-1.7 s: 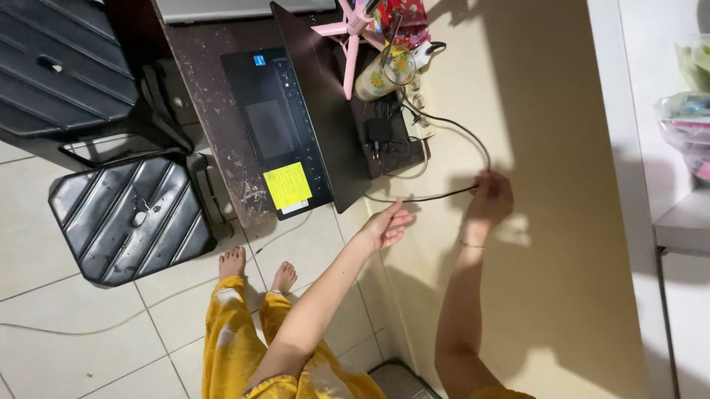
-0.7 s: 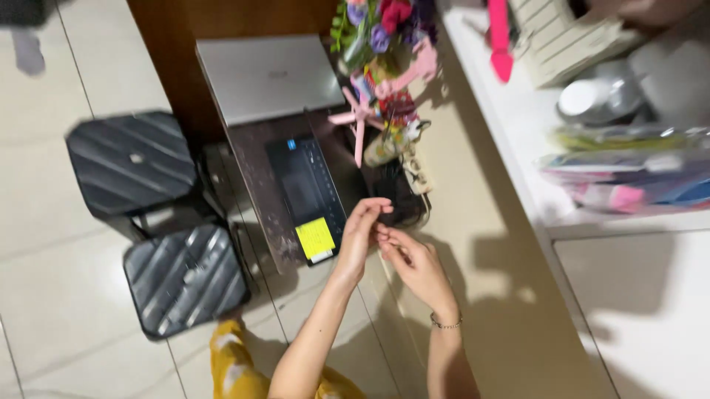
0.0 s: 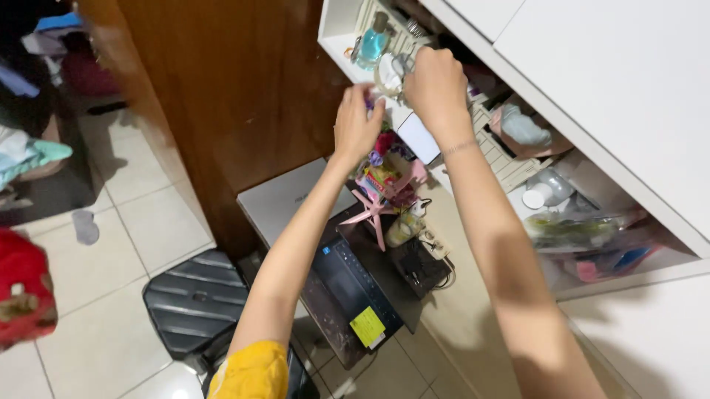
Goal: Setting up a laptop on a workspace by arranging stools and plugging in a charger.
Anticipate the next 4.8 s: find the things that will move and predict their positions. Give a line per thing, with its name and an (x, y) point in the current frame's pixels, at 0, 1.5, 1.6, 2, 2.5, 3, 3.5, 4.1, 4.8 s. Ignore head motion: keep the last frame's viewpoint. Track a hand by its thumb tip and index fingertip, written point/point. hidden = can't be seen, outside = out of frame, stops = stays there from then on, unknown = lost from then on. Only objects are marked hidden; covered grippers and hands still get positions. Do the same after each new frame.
white charger with beige cable: (389, 73) (386, 77) (386, 77) (368, 127) (407, 304) (419, 353) (439, 377) outside (442, 384)
thin-framed eyeglasses: (408, 69) (475, 186) (479, 186) (486, 195) (515, 241) stops
left hand: (379, 100)/(372, 89) (393, 98)/(374, 59) (391, 98)/(372, 57) (353, 150)/(361, 107) (382, 314)/(392, 287) (417, 364)/(410, 333) (444, 392)/(421, 355) outside (452, 398)/(429, 352)
right hand: (416, 77)/(422, 70) (463, 206)/(493, 201) (462, 206)/(496, 195) (476, 206)/(503, 200) (400, 322)/(418, 285) (440, 357)/(429, 329) (464, 385)/(456, 362) outside/(486, 397) (539, 394)/(522, 386)

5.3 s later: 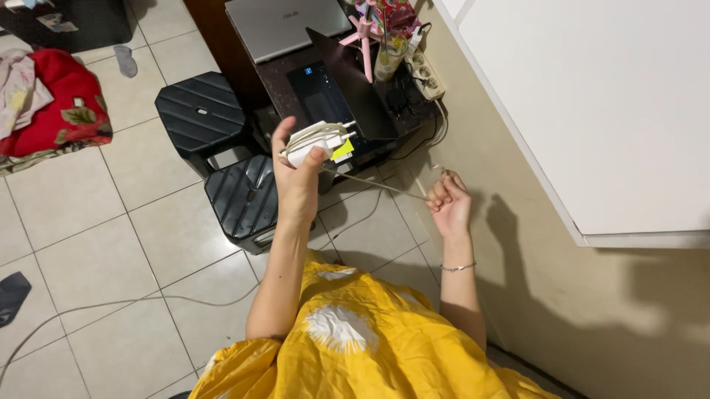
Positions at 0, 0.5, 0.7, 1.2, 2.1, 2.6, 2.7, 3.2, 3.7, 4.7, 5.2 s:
white charger with beige cable: (316, 145) (377, 182) (375, 187) (387, 194) (319, 145) (376, 167) (399, 160) (487, 89) (466, 36) (456, 37) (458, 42)
left hand: (316, 148)/(297, 120) (392, 203)/(357, 137) (388, 207)/(361, 149) (365, 194)/(381, 182) (295, 147)/(293, 132) (345, 173)/(335, 150) (342, 180)/(334, 167) (393, 210)/(393, 218) (428, 169)/(433, 156) (446, 152)/(442, 148) (446, 151)/(442, 145)
right hand: (448, 175)/(445, 179) (413, 196)/(408, 148) (382, 222)/(378, 174) (405, 209)/(393, 179) (407, 202)/(394, 194) (364, 178)/(376, 155) (388, 169)/(399, 149) (475, 90)/(494, 81) (465, 27)/(478, 35) (472, 26)/(469, 28) (469, 32)/(466, 34)

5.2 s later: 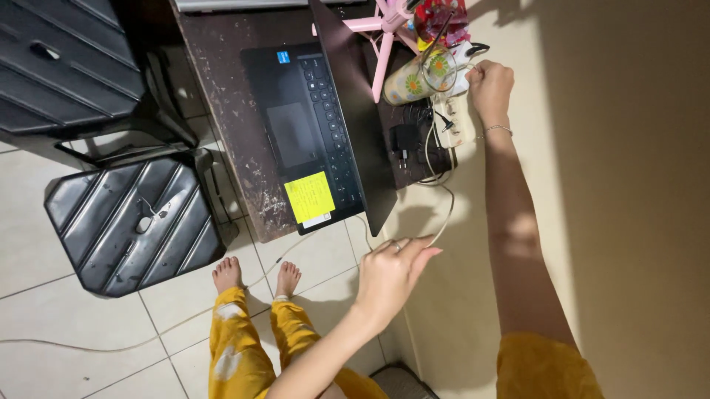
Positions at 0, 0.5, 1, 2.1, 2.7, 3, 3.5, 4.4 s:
white charger with beige cable: (459, 80) (463, 97) (450, 93) (413, 115) stops
left hand: (434, 254)/(428, 240) (444, 278)/(451, 278) (421, 273)/(416, 237) (376, 167)/(378, 148) outside outside outside outside
right hand: (476, 71)/(471, 73) (484, 254)/(464, 234) (435, 234)/(433, 228) (402, 204)/(406, 180) outside outside outside (313, 10)/outside

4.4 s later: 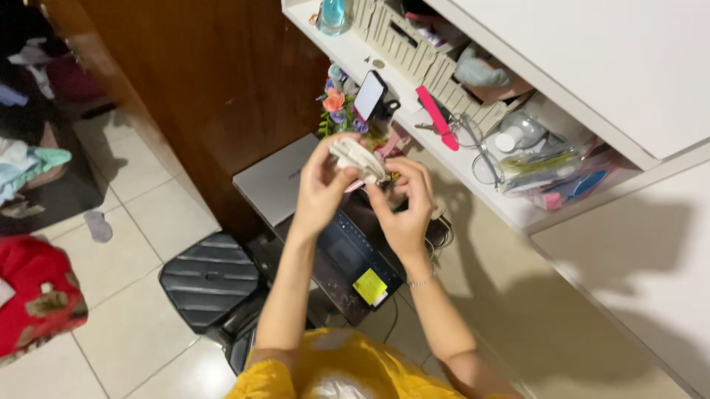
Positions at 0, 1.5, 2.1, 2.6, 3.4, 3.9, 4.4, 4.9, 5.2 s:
white charger with white cable: (358, 161) (348, 244) (361, 267) (351, 264) (349, 282) (279, 243) (251, 253) (459, 276) (466, 223)
left hand: (359, 167)/(356, 136) (336, 235)/(339, 215) (355, 251)/(359, 233) (342, 247)/(350, 238) (338, 264)/(341, 247) (271, 241)/(272, 229) (239, 251)/(234, 248) (458, 278)/(452, 259) (458, 231)/(444, 220)
right hand: (377, 180)/(387, 169) (377, 256)/(376, 249) (386, 255)/(383, 241) (392, 272)/(391, 271) (359, 316)/(351, 286) (411, 295)/(406, 291) (497, 286)/(487, 281) (461, 280)/(465, 270) (484, 217)/(486, 217)

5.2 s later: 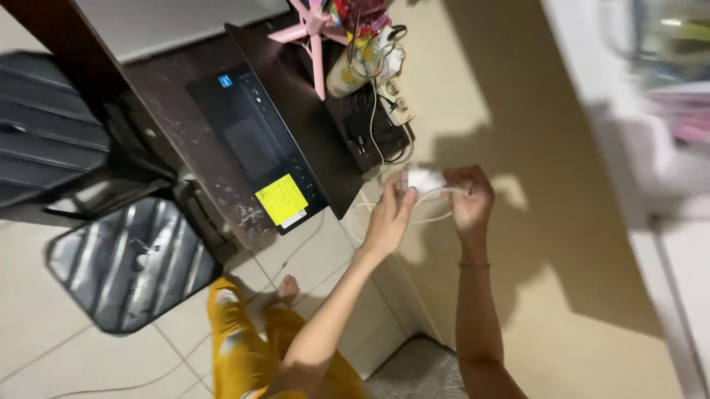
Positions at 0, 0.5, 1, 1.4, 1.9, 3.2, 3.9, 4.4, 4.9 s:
white charger with white cable: (425, 181) (419, 63) (411, 68) (411, 69) (411, 78) (396, 82) stops
left hand: (411, 190)/(396, 171) (449, 175)/(441, 152) (440, 171)/(428, 142) (432, 171)/(422, 145) (431, 168)/(408, 142) (420, 177)/(412, 155) (406, 177)/(382, 151) (278, 194)/(266, 182) (257, 173)/(239, 167)
right hand: (450, 176)/(453, 178) (440, 52)/(442, 58) (428, 50)/(432, 55) (425, 55)/(430, 59) (416, 77)/(426, 69) (417, 130)/(417, 124) (386, 118)/(381, 108) (313, 180)/(329, 143) (302, 154)/(302, 123)

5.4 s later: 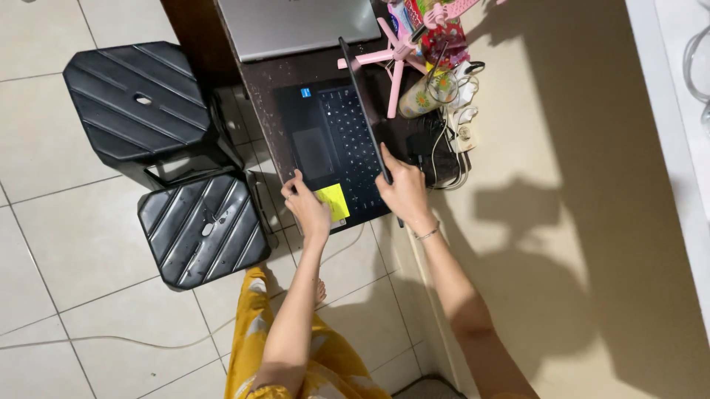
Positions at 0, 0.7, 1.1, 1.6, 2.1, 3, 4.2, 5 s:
black laptop with yellow sticky note: (344, 150) (388, 146) (387, 142) (393, 143) (393, 130) stops
left hand: (320, 202)/(295, 170) (316, 198)/(311, 174) (318, 197)/(310, 180) (316, 200)/(305, 184) (256, 188)/(264, 169) (117, 131)/(177, 123) outside outside
right hand: (383, 172)/(382, 140) (462, 158)/(455, 151) (456, 153)/(451, 146) (453, 148)/(460, 134) (373, 273)/(415, 256) (252, 361)/(312, 345) (160, 166)/(208, 166) (125, 115)/(196, 126)

